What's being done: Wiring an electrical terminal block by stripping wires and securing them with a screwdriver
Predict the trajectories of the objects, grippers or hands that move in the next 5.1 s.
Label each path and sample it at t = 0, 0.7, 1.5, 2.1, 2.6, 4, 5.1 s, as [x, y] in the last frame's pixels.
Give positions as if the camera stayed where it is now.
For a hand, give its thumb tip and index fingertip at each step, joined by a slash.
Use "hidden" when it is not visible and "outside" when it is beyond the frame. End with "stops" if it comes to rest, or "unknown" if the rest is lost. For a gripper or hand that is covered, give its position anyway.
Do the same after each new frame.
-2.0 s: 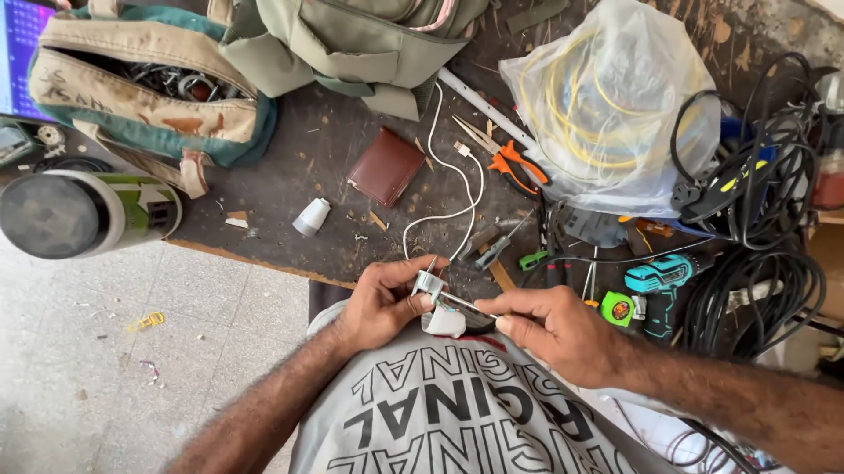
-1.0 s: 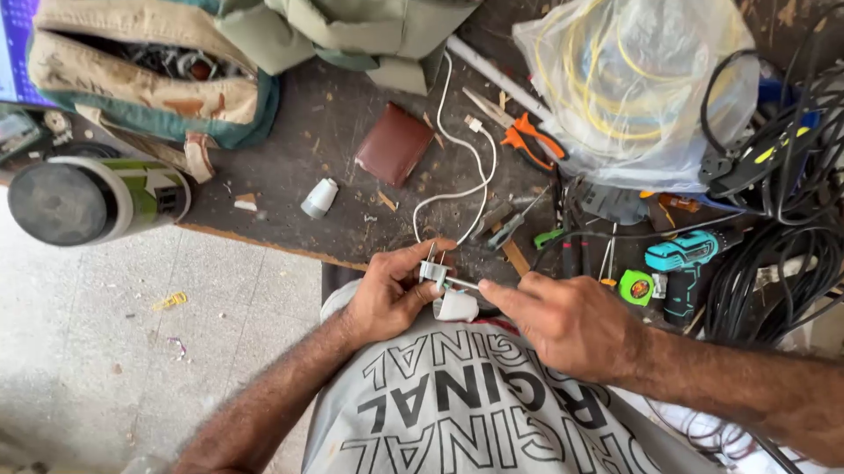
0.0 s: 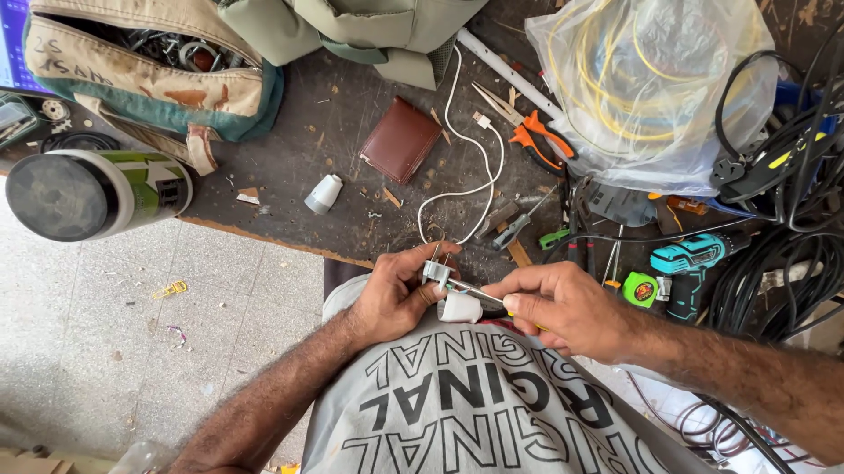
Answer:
grey two-pin plug terminal block: [437, 273] [404, 229] [411, 121] [457, 136] [501, 163] [514, 190] [435, 164]
white plug cover: [460, 308] [440, 259] [413, 156] [446, 163] [480, 193] [493, 240] [459, 210]
yellow-handled screwdriver: [512, 309] [534, 270] [462, 170] [481, 102] [544, 145] [570, 235] [464, 171]
black power cable: [494, 315] [487, 264] [432, 176] [491, 223] [510, 242] [509, 261] [563, 233]
left hand: [450, 288]/[459, 250] [414, 243]/[409, 211] [407, 195]/[402, 187] [455, 169]/[445, 139] [494, 204]/[490, 182] [482, 191]/[501, 157] [435, 164]/[434, 146]
right hand: [509, 302]/[486, 295] [510, 287]/[517, 286] [429, 186]/[446, 175] [446, 102]/[448, 108] [521, 139]/[511, 138] [524, 223]/[525, 210] [450, 227]/[467, 176]

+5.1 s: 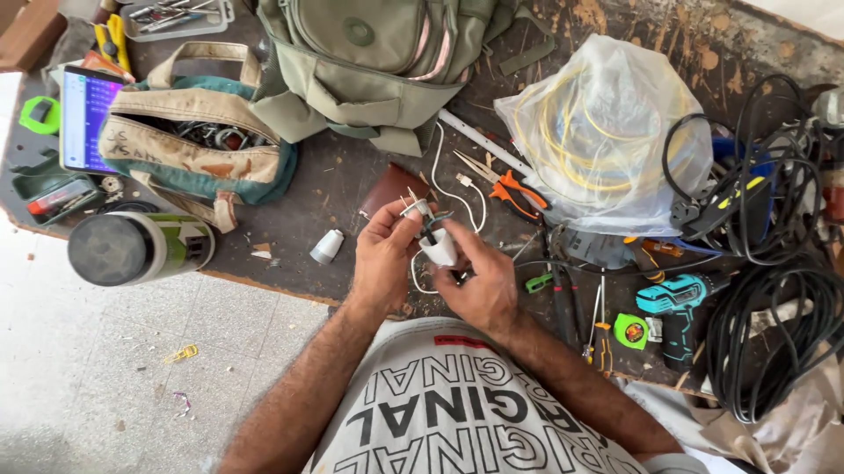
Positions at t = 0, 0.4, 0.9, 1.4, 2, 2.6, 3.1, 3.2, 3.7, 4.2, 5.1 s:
grey two-pin plug terminal block: [418, 212] [423, 212] [427, 224] [434, 223] [420, 219] [419, 228] [403, 242] [404, 243] [410, 254] [411, 246] [418, 242]
white plug cover: [439, 249] [447, 250] [444, 266] [446, 261] [449, 250] [461, 245] [453, 246] [446, 241] hidden hidden hidden
yellow-handled screwdriver: [442, 216] [460, 241] [481, 270] [485, 270] [485, 266] [486, 260] [501, 248] [494, 232] [437, 282] [454, 240] [462, 237]
black power cable: [530, 265] [540, 262] [555, 269] [557, 271] [547, 273] [594, 301] [547, 309] hidden hidden hidden [573, 301]
left hand: [417, 211]/[417, 198] [410, 208]/[422, 196] [419, 217]/[431, 210] [428, 220]/[434, 207] [420, 225]/[418, 202] [424, 242]/[418, 209] [420, 254]/[409, 228] [415, 251]/[409, 229] [412, 254]/[419, 237] [394, 227]/[421, 236] [399, 221]/[423, 231]
right hand: [434, 264]/[444, 219] [437, 269]/[443, 225] [448, 233]/[447, 226] [459, 227]/[457, 227] [441, 264]/[443, 210] [457, 256]/[448, 214] [459, 239]/[446, 245] [453, 234]/[453, 234] [422, 257]/[421, 251] [429, 240]/[427, 245] [432, 230]/[439, 234]

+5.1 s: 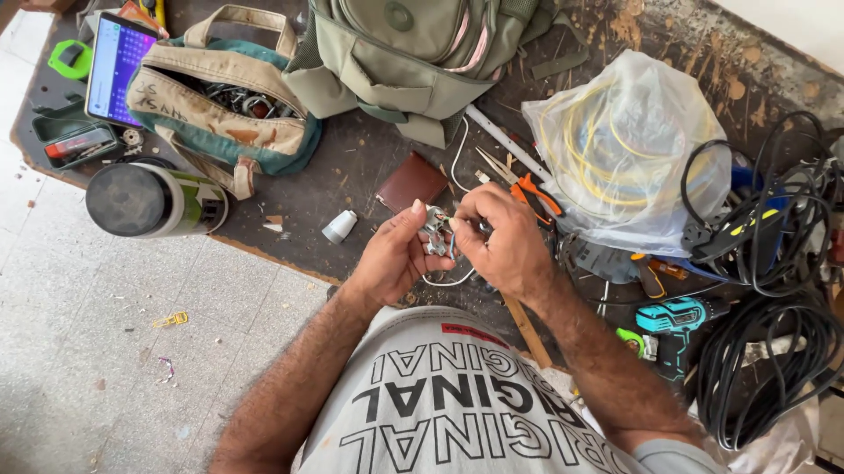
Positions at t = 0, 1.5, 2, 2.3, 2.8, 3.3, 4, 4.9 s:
grey two-pin plug terminal block: [435, 229] [442, 213] [442, 213] [442, 210] [440, 207] [442, 212] [451, 259] [444, 308]
yellow-handled screwdriver: [484, 228] [484, 226] [482, 231] [478, 230] [480, 231] [481, 252] [534, 285] [480, 303]
black power cable: [587, 303] [575, 293] [570, 293] [563, 292] [562, 292] [569, 299] [488, 299] [480, 307]
left hand: [420, 206]/[441, 218] [424, 204]/[441, 209] [430, 200]/[445, 207] [433, 198]/[452, 194] [444, 223]/[434, 176] [454, 215]/[458, 192] [455, 265]/[459, 237] [447, 314]/[457, 295]
right hand: [455, 217]/[461, 222] [455, 204]/[455, 209] [456, 213]/[454, 218] [452, 214]/[453, 219] [462, 212]/[457, 222] [465, 220]/[455, 225] [543, 306]/[530, 259] [491, 325]/[489, 315]

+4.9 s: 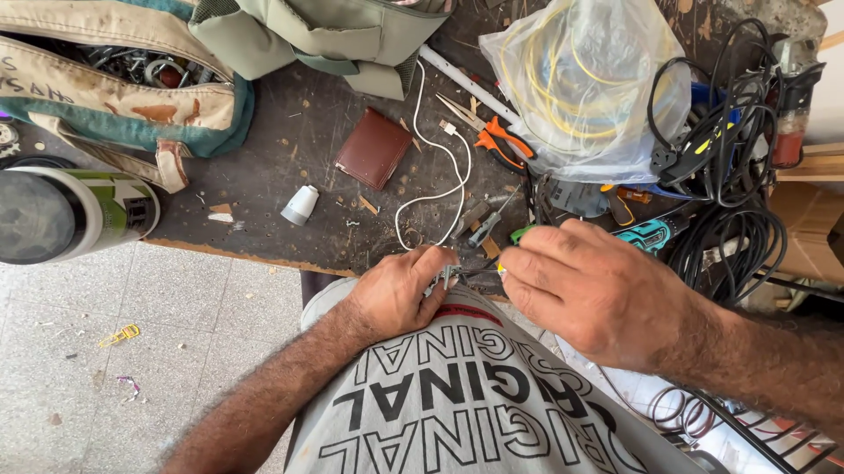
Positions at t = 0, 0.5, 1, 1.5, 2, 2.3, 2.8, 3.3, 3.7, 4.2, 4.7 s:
yellow-handled screwdriver: [501, 270] [497, 266] [492, 262] [496, 267] [499, 272] [500, 275] [523, 306] [500, 296] [528, 314] [489, 299] [509, 309]
black power cable: [480, 269] [472, 267] [463, 266] [469, 265] [475, 264] [479, 263] [507, 248] [506, 247] [508, 250] [500, 251] [501, 252]
left hand: [447, 282]/[454, 260] [450, 277]/[452, 257] [448, 280]/[456, 259] [446, 282]/[457, 258] [445, 280]/[453, 253] [445, 284]/[454, 257] [453, 291]/[465, 275] [454, 288]/[461, 277] [447, 287]/[461, 272] [444, 287]/[457, 278] [445, 287]/[456, 280]
right hand: [520, 293]/[512, 281] [524, 281]/[473, 261] [500, 275]/[473, 268] [461, 292]/[472, 241] [479, 305]/[462, 278] [489, 289]/[543, 281] [524, 326]/[528, 293] [551, 319]/[503, 287] [512, 321]/[503, 264] [521, 324]/[492, 293] [511, 317]/[491, 296]

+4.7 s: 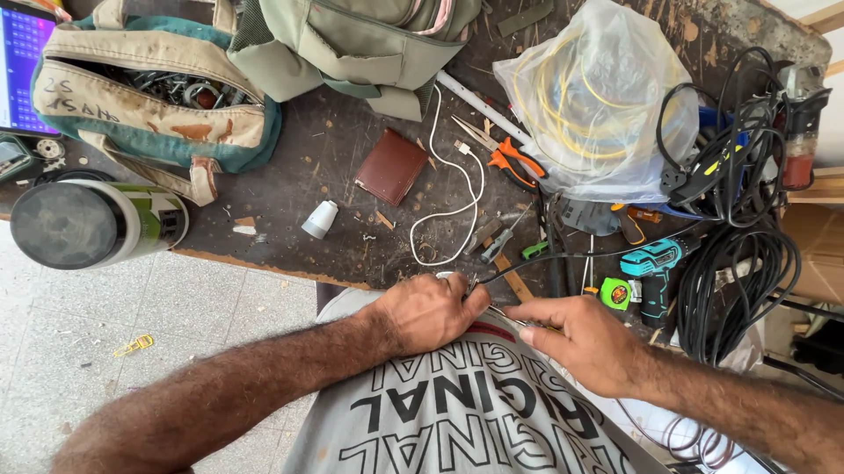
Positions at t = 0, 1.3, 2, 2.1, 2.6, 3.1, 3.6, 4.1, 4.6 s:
grey two-pin plug terminal block: hidden hidden hidden hidden hidden [407, 231] [410, 228] [414, 216] [427, 228]
white plug cover: hidden [460, 283] [460, 282] [461, 281] [463, 278] [444, 230] [450, 219] [457, 207] [454, 206]
yellow-handled screwdriver: [522, 324] [493, 316] [494, 325] [497, 325] [493, 322] [505, 260] [460, 229] [450, 265] [447, 266]
black power cable: [514, 269] [508, 279] [515, 274] [515, 274] [516, 273] [467, 239] [533, 253] [545, 254] [555, 254]
left hand: [459, 301]/[470, 295] [453, 265]/[430, 292] [457, 268]/[430, 292] [458, 266]/[431, 291] [460, 261]/[451, 292] [396, 187]/[427, 217] [401, 193]/[426, 210] [404, 191]/[427, 210] [437, 269]/[426, 192]
right hand: [525, 332]/[505, 311] [512, 336]/[476, 308] [496, 333]/[473, 309] [497, 331]/[472, 308] [492, 325]/[472, 311] [473, 268]/[476, 254] [429, 225]/[436, 222] [447, 225]/[447, 224] [451, 235]/[447, 233]

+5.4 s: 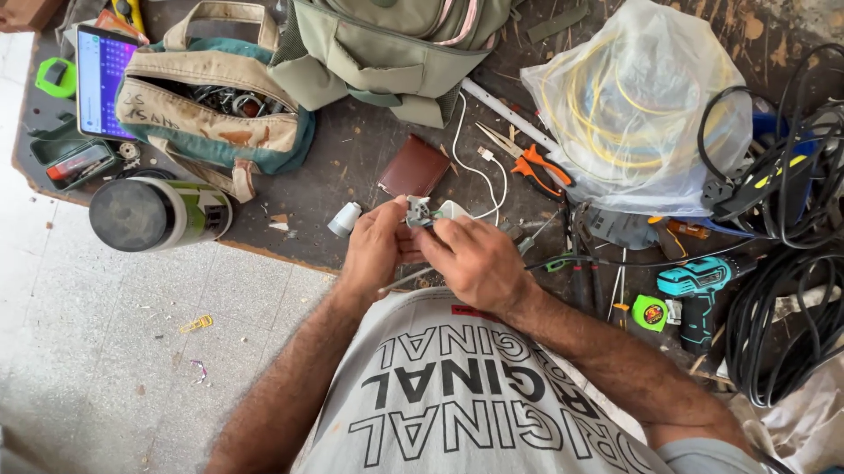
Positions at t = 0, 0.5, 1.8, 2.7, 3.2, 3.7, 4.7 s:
grey two-pin plug terminal block: [418, 212] [419, 219] [434, 227] [433, 224] [432, 285] [440, 308] [440, 308]
white plug cover: [452, 211] [450, 212] hidden [458, 216] [463, 283] [466, 300] [466, 301]
yellow-handled screwdriver: [422, 274] [423, 272] [480, 236] [477, 250] [506, 287] [534, 292] [469, 267]
black power cable: [547, 262] [554, 263] [570, 245] [564, 246] [534, 250] [490, 278] hidden
left hand: [405, 203]/[422, 210] [409, 206]/[412, 227] [415, 231]/[436, 202] [441, 251]/[436, 201] [445, 291]/[456, 254] [443, 317]/[462, 285] [442, 319]/[459, 285]
right hand: [425, 245]/[413, 233] [421, 247]/[421, 228] [451, 232]/[459, 235] [442, 236]/[446, 233] [507, 306]/[483, 261] [528, 309]/[529, 290] [472, 275]/[463, 250]

